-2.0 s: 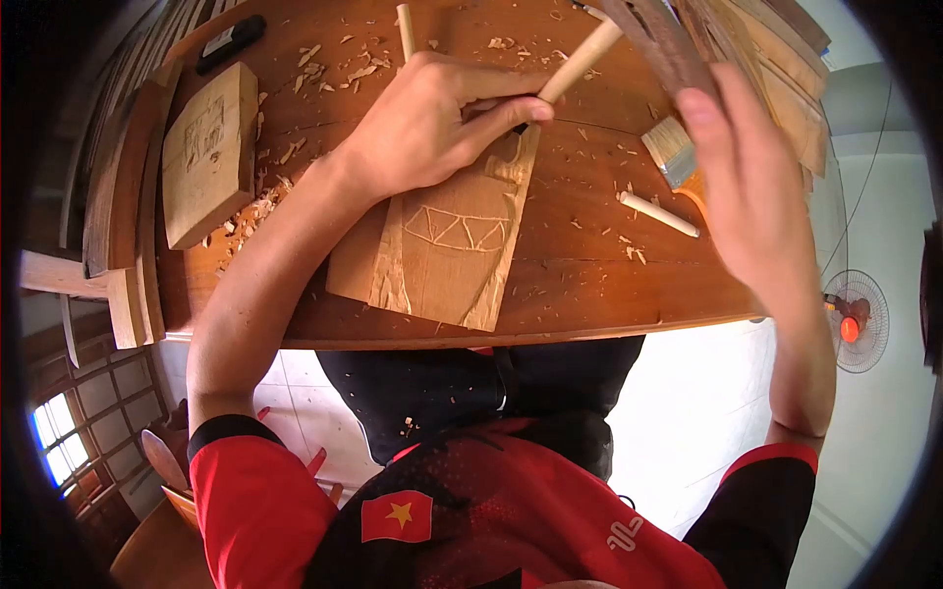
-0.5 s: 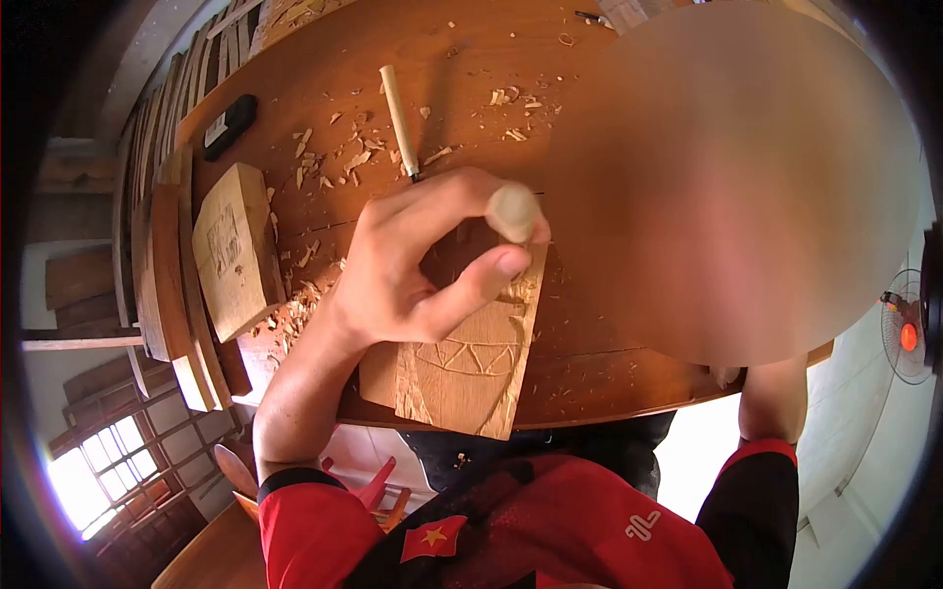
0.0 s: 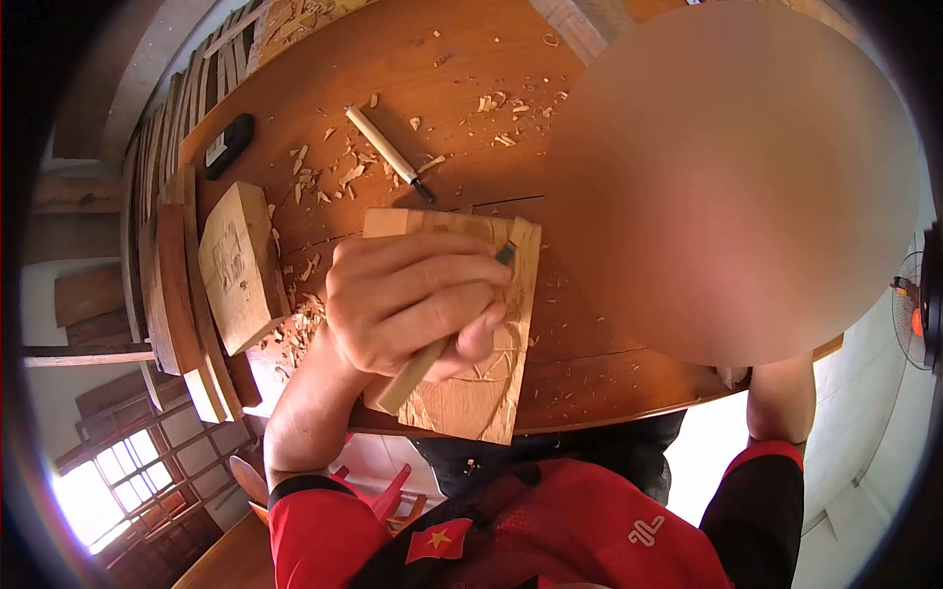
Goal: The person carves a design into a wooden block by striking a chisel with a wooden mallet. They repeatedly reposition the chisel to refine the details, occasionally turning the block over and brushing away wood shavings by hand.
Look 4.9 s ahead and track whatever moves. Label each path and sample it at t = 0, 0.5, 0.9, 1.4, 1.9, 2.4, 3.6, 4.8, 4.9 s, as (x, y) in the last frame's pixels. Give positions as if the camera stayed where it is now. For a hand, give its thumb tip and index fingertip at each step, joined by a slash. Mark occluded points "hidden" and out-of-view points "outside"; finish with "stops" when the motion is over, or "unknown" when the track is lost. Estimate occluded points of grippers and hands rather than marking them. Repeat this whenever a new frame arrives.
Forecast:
long dark wooden mallet stick: (589, 27) (564, 33) (512, 71) (530, 165) (714, 147) (686, 157) (643, 135) (733, 143) (741, 139)
wooden-handled chisel: (442, 336) (397, 257) (403, 243) (367, 173) (398, 186) (432, 176) (469, 147) stops
small wood chip: hidden (511, 227) (511, 227) (515, 248) (623, 133) hidden hidden hidden hidden
left hand: (492, 302)/(487, 281) (453, 273)/(426, 195) (445, 248)/(431, 205) (410, 199)/(423, 169) (435, 214)/(441, 180) (470, 221)/(483, 203) (486, 222)/(482, 196) stops
right hand: (712, 140)/(649, 205) (663, 199)/(643, 215) (572, 225)/(583, 168) (524, 246)/(531, 195) (653, 125)/(661, 109) (623, 165)/(638, 127) (635, 157)/(628, 77) (772, 214)/(751, 59) (791, 215)/(767, 53)

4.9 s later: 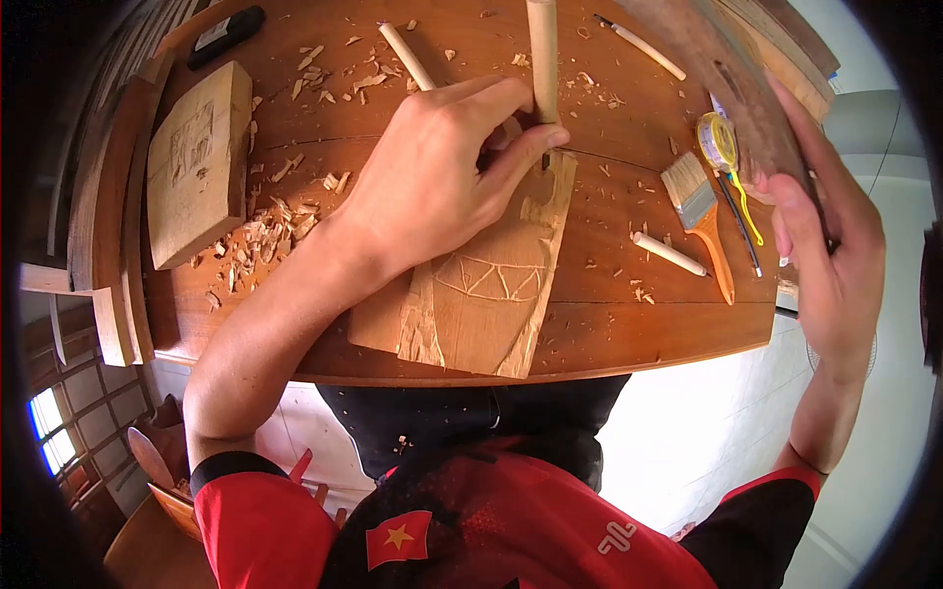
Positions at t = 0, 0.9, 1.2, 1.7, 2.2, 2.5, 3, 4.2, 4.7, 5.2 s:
long dark wooden mallet stick: (759, 125) (743, 131) (757, 158) (743, 184) (712, 171) (709, 167) (754, 169) (656, 148) (583, 123) (583, 124)
wooden-handled chisel: (544, 71) (606, 101) (613, 111) (642, 182) (524, 68) (554, 91) (584, 105) (554, 254) (495, 89) (519, 79)
left hand: (538, 137)/(533, 122) (565, 154)/(556, 132) (569, 158)/(557, 139) (586, 190)/(581, 166) (529, 127)/(535, 107) (532, 146)/(539, 128) (533, 153)/(540, 136) (516, 210)/(553, 189) (513, 133)/(524, 113) (495, 121)/(513, 115)
right hand: (788, 170)/(783, 86) (779, 189)/(773, 107) (772, 217)/(768, 136) (763, 275)/(772, 187) (733, 260)/(741, 193) (736, 248)/(740, 173) (760, 239)/(767, 151) (673, 221)/(678, 170) (571, 161)/(578, 122) (569, 156)/(576, 128)

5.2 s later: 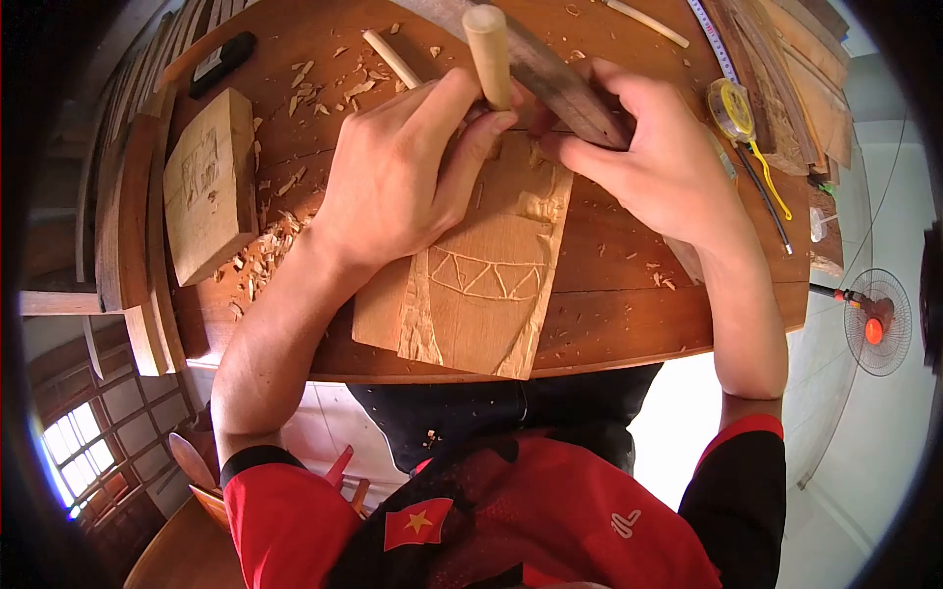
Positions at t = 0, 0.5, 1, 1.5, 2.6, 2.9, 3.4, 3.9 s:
long dark wooden mallet stick: (572, 103) (687, 147) (696, 165) (845, 150) (732, 146) (751, 140) (816, 162) (707, 157)
wooden-handled chisel: (492, 66) (478, 70) (518, 88) (552, 82) (539, 89) (574, 93) (572, 80) (511, 111)
left hand: (474, 112)/(492, 104) (496, 111)/(526, 79) (502, 118)/(538, 100) (514, 121)/(540, 102) (515, 130)/(536, 102) (531, 153)/(534, 121) (530, 152)/(533, 119) (501, 156)/(520, 135)
right hand: (559, 138)/(566, 109) (624, 93)/(640, 103) (653, 63)/(630, 79) (788, 156)/(761, 56) (754, 175)/(743, 78) (806, 188)/(798, 76) (757, 222)/(725, 80) (718, 203)/(710, 108)

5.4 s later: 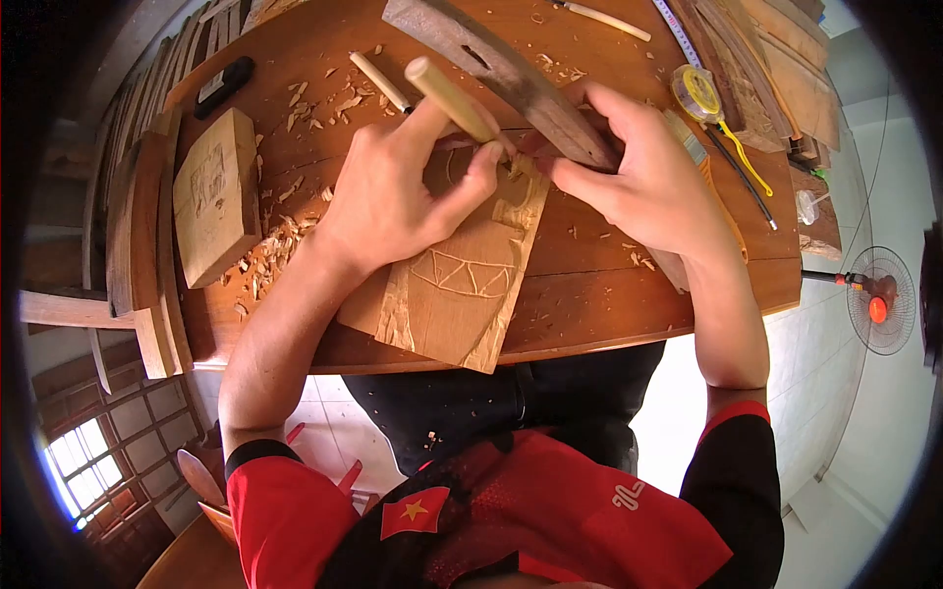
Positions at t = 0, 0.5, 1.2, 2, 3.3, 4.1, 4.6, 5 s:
long dark wooden mallet stick: (560, 125) (588, 125) (748, 108) (650, 97) (542, 121) (607, 104) (571, 122) (580, 119)
wooden-handled chisel: (460, 107) (470, 103) (520, 104) (515, 116) (467, 140) (444, 155) (449, 141) (394, 73)
left hand: (471, 153)/(478, 127) (485, 146)/(479, 104) (501, 163)/(492, 122) (494, 174)/(498, 144) (491, 158)/(495, 137) (485, 165)/(489, 132) (480, 158)/(481, 125) (427, 81)/(417, 81)
right hand: (553, 160)/(559, 127) (550, 151)/(567, 132) (742, 190)/(709, 76) (642, 125)/(633, 46) (537, 174)/(541, 166) (573, 134)/(573, 118) (551, 184)/(556, 158) (533, 154)/(555, 140)

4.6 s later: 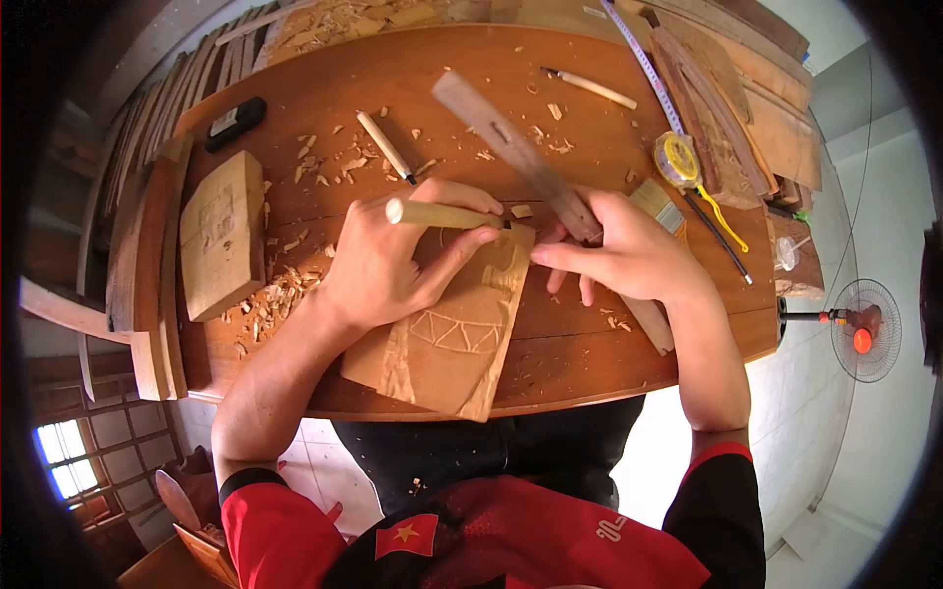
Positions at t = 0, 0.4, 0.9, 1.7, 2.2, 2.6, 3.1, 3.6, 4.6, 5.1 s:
carved wooden block with vase design: (442, 312) (444, 299) (455, 281) (480, 261) (482, 264) (488, 261) (481, 277) (478, 277) (474, 274) (488, 257)
long dark wooden mallet stick: (557, 199) (565, 195) (618, 179) (666, 180) (635, 185) (645, 182) (640, 188) (642, 193) (620, 218) (633, 211)
wooden-handled chisel: (448, 216) (400, 144) (267, 194) (359, 382) (461, 93) (491, 107) (558, 114) (401, 249) (485, 186) (456, 276)
left hand: (474, 233)/(476, 204) (430, 156)/(421, 152) (252, 200)/(278, 142) (497, 383)/(450, 292) (502, 138)/(480, 114) (512, 169)/(495, 141) (560, 202)/(538, 176) (530, 246)/(511, 200) (524, 206)/(531, 178) (512, 238)/(517, 216)
right hand: (536, 258)/(542, 231) (522, 229)/(542, 213) (544, 236)/(582, 186) (564, 295)/(619, 217) (560, 237)/(598, 181) (567, 250)/(602, 183) (561, 241)/(601, 188) (560, 250)/(598, 194) (551, 225)/(575, 183) (565, 222)/(596, 181)

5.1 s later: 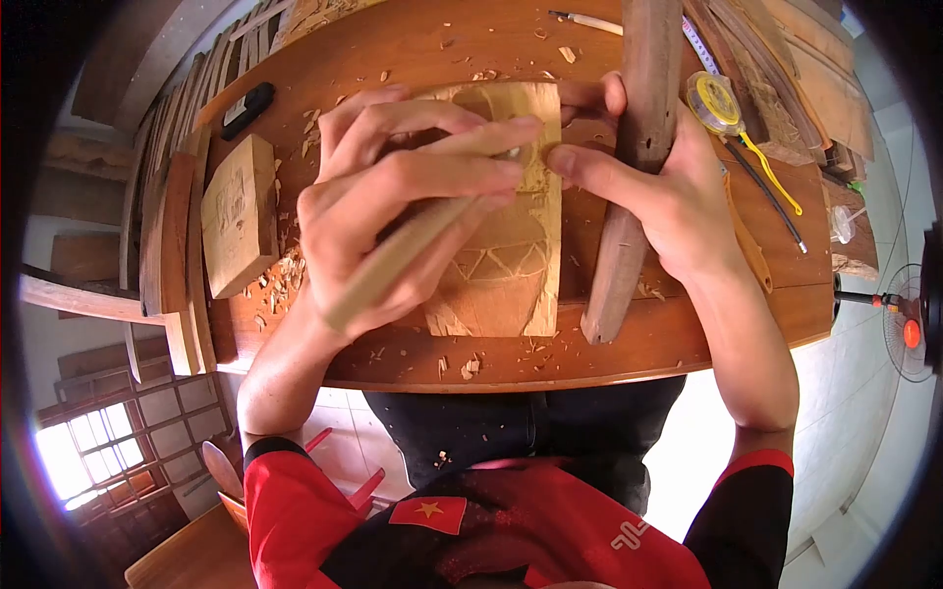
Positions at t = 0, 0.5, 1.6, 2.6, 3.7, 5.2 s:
carved wooden block with vase design: (479, 214) (458, 216) (474, 251) stops
long dark wooden mallet stick: (645, 147) (649, 141) (609, 157) (646, 109) (631, 140) (654, 126)
wooden-handled chisel: (420, 236) (292, 160) (397, 93) (370, 108) hidden (351, 125)
wooden-handled chisel with narrow black blade: (343, 129) (343, 129) (343, 129) (343, 129) (420, 122) (527, 87)
left hand: (489, 187)/(485, 160) (356, 148)/(314, 91) (435, 104)/(446, 106) (395, 117)/(405, 90) (384, 144)/(414, 104) (536, 111)/(524, 49)
right hand: (555, 164)/(597, 115) (555, 176)/(600, 104) (549, 173)/(595, 175) (614, 102)/(646, 87) (564, 149)/(584, 117) (600, 98)/(596, 80)

